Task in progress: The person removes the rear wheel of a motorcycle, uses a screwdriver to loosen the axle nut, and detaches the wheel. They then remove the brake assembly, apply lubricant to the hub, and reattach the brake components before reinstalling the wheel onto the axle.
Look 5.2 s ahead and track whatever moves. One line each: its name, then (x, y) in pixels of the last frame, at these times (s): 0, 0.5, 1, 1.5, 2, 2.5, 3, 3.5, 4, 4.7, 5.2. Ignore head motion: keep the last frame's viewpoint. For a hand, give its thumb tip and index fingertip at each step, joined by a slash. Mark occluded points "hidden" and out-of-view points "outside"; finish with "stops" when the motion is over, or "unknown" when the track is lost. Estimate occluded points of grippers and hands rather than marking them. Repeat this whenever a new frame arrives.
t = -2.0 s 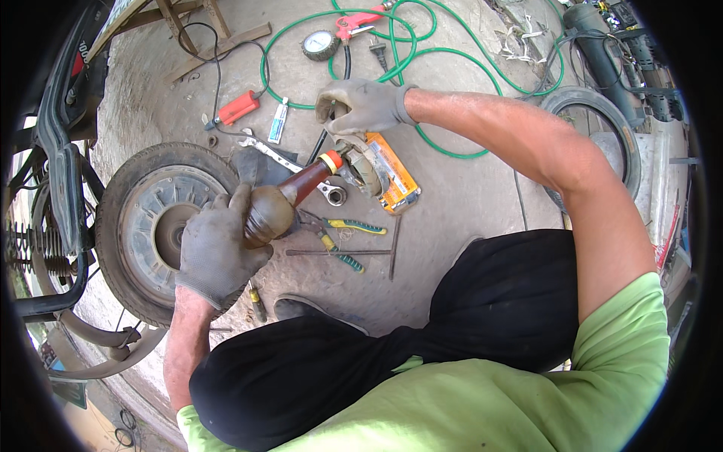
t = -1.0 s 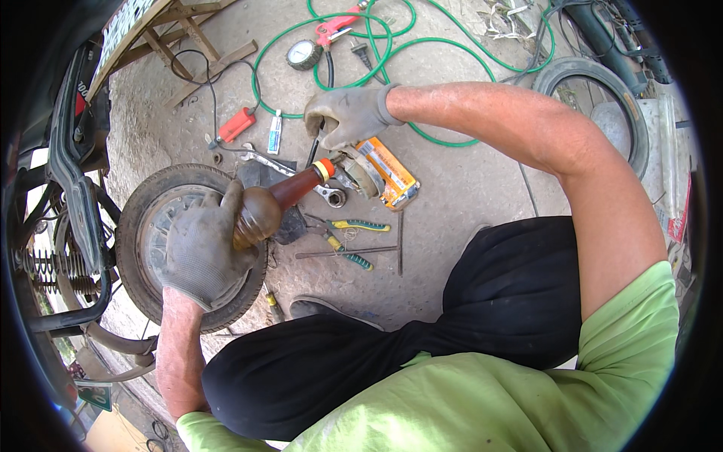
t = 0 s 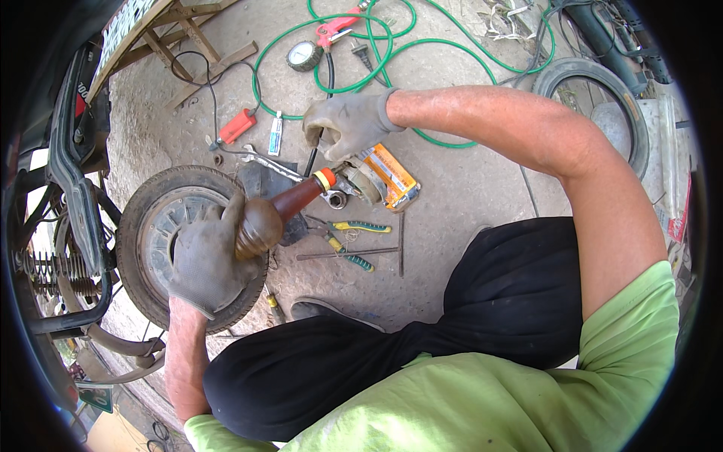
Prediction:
oil bottle with orange cap: (269, 217) (271, 240) (283, 245) (285, 248) (282, 246) (285, 245) (287, 243) (288, 243) (288, 244) (274, 46) (434, 31)
left hand: (246, 263)/(238, 195) (266, 281)/(241, 223) (299, 290)/(270, 240) (303, 290)/(275, 239) (306, 288)/(273, 235) (306, 284)/(275, 235) (309, 285)/(278, 234) (313, 285)/(278, 232) (309, 282)/(280, 233) (314, 115)/(273, 55) (444, 64)/(416, 25)
right hand: (332, 158)/(318, 144) (333, 159)/(321, 132) (331, 145)/(324, 127) (327, 145)/(322, 125) (327, 151)/(322, 132) (326, 151)/(323, 132) (324, 147)/(317, 125) (324, 145)/(317, 121) (320, 149)/(320, 125) (343, 145)/(351, 124) (339, 164)/(330, 150)

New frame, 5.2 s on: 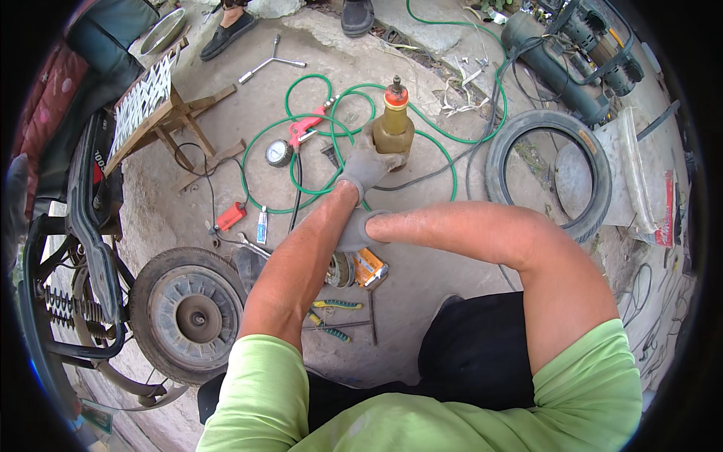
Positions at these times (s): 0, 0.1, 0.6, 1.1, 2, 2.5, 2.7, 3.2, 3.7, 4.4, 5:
oil bottle with orange cap: (393, 128) (413, 137) (407, 143) stops
round drum brake assembly: (341, 269) (351, 267) (320, 268) (248, 294) (191, 318) (196, 319) (204, 322) (200, 315) (201, 316) (209, 315) (223, 316)
left hand: (404, 156)/(381, 121) (420, 166)/(400, 124) (307, 180)/(290, 156) (203, 263)/(233, 256) (135, 298)/(169, 277) (154, 294)/(177, 284) (158, 297)/(183, 285) (160, 293)/(178, 274) (157, 294)/(182, 276) (171, 294)/(190, 279) (184, 300)/(198, 283)
right hand: (321, 249)/(315, 235) (340, 244)/(338, 231) (298, 251)/(298, 241) (226, 253)/(231, 251) (120, 237)/(123, 267) (131, 244)/(125, 270) (137, 242)/(133, 267) (136, 236)/(125, 266) (138, 239)/(132, 261) (150, 241)/(141, 259) (155, 244)/(155, 265)

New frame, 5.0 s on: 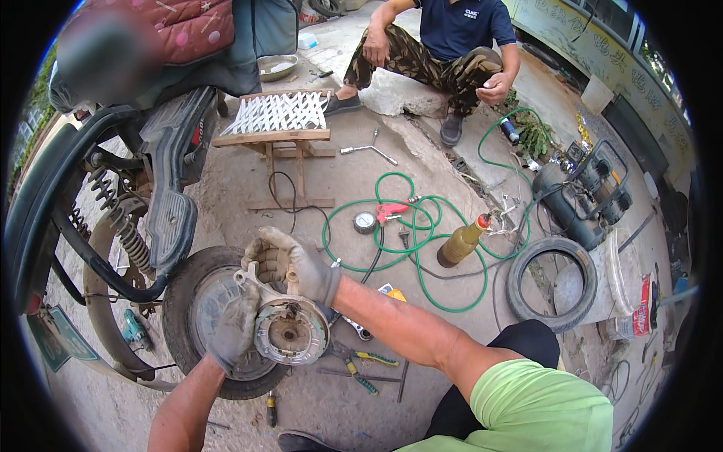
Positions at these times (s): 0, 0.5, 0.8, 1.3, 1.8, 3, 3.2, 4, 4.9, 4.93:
round drum brake assembly: (290, 329) (274, 326) (286, 327) (291, 333) (291, 334) (272, 297) (292, 292) (272, 317) (260, 316) (261, 316)
left hand: (251, 298)/(258, 293) (233, 289)/(251, 287) (246, 303)/(250, 286) (258, 302)/(259, 286) (259, 305)/(261, 289) (235, 271)/(231, 262) (206, 248)/(211, 255) (212, 296)/(197, 280) (188, 322)/(171, 297) (190, 321)/(173, 296)
right hand: (266, 229)/(245, 249) (256, 235)/(226, 248) (273, 227)/(240, 248) (276, 231)/(248, 255) (271, 233)/(243, 254) (300, 251)/(244, 274) (321, 248)/(268, 271) (263, 299)/(266, 289) (255, 344)/(265, 277) (255, 344)/(265, 277)

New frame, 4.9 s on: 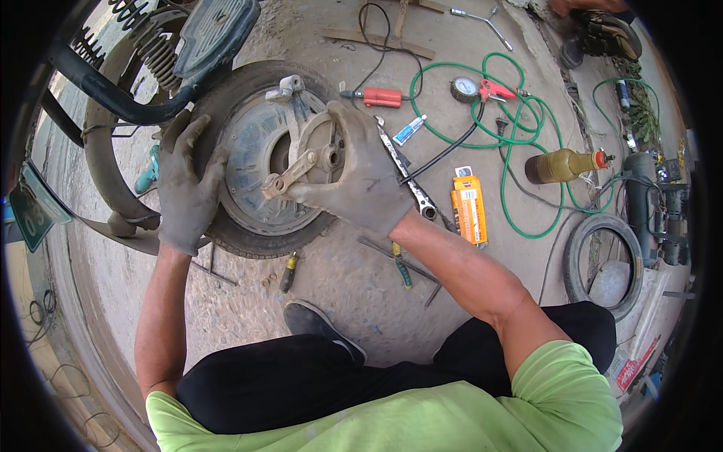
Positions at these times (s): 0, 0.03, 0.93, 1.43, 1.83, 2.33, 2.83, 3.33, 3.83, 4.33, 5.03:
round drum brake assembly: (321, 155) (322, 155) (327, 157) (329, 162) (359, 156) (341, 165) (327, 159) (310, 165) stops
left hand: (219, 149)/(204, 116) (222, 149)/(206, 115) (232, 145)/(215, 115) (230, 149)/(213, 117) (232, 146)/(215, 115) (235, 146)/(218, 118) (233, 143)/(215, 115) (234, 145)/(217, 118) (228, 144)/(213, 119) (212, 136)/(201, 117) (216, 135)/(206, 116)
right hand: (302, 191)/(343, 105) (303, 190)/(344, 105) (310, 152)/(331, 130) (315, 175)/(342, 132) (380, 147)/(355, 135) (333, 177)/(343, 132) (313, 193)/(344, 121) (304, 203)/(316, 121) (314, 202)/(303, 127) (304, 203)/(304, 128) (297, 198)/(317, 124)

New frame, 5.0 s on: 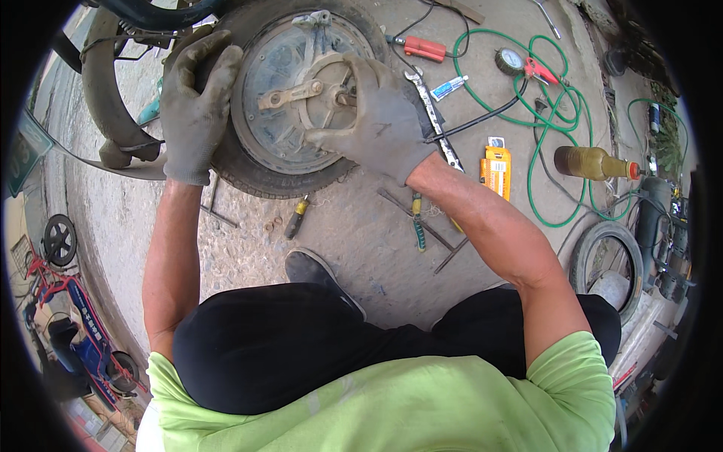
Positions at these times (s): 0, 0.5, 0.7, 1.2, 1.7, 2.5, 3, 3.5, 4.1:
small metal washer: (278, 220) (278, 220) (278, 220) (276, 223) (285, 221) (310, 217) (318, 210) (317, 206) (310, 193)
small metal washer: (269, 226) (268, 225) (267, 225) (267, 225) hidden hidden hidden hidden (308, 215)
left hand: (233, 55)/(223, 37) (263, 204)/(255, 180) (268, 228)/(259, 216) (275, 227)/(271, 225) (278, 222)/(275, 219) (312, 224)/(308, 213) (318, 221)/(310, 198) (311, 210)/(311, 194) (307, 193)/(306, 183)
right hand: (318, 136)/(351, 59) (387, 144)/(394, 104) (390, 166)/(384, 136) (414, 173)/(415, 161) (405, 183)/(407, 163) (319, 220)/(317, 207) (327, 217)/(323, 203) (329, 211)/(324, 192) (322, 193)/(320, 193)

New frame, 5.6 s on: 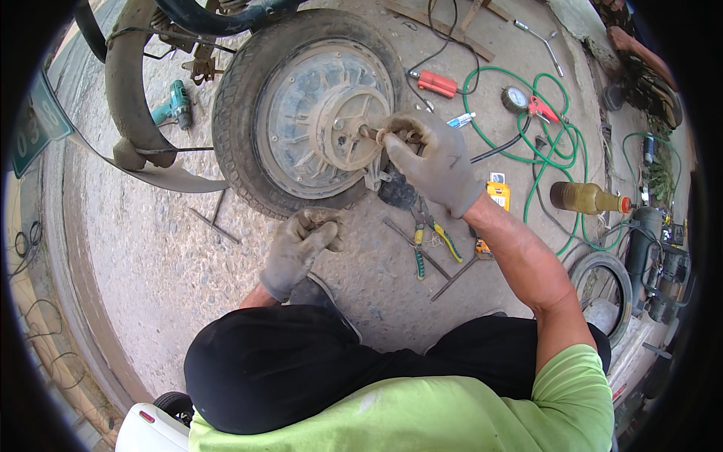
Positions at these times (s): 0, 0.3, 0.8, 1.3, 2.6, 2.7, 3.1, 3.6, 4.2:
small metal washer: (381, 137) (382, 137) (381, 137) (379, 138) (365, 132) (359, 132) (398, 141) (408, 133) (382, 141)
left hand: (330, 224)/(336, 216) (331, 225)/(337, 216) (332, 226)/(338, 218) (334, 226)/(340, 218) (340, 226)/(347, 219) stops
right hand: (385, 145)/(389, 124) (379, 150)/(384, 126) (379, 153)/(381, 128) (378, 154)/(380, 127) (365, 142)/(376, 125) (359, 142)/(372, 124) (396, 151)/(387, 121) (410, 134)/(394, 118) (387, 133)/(380, 133)

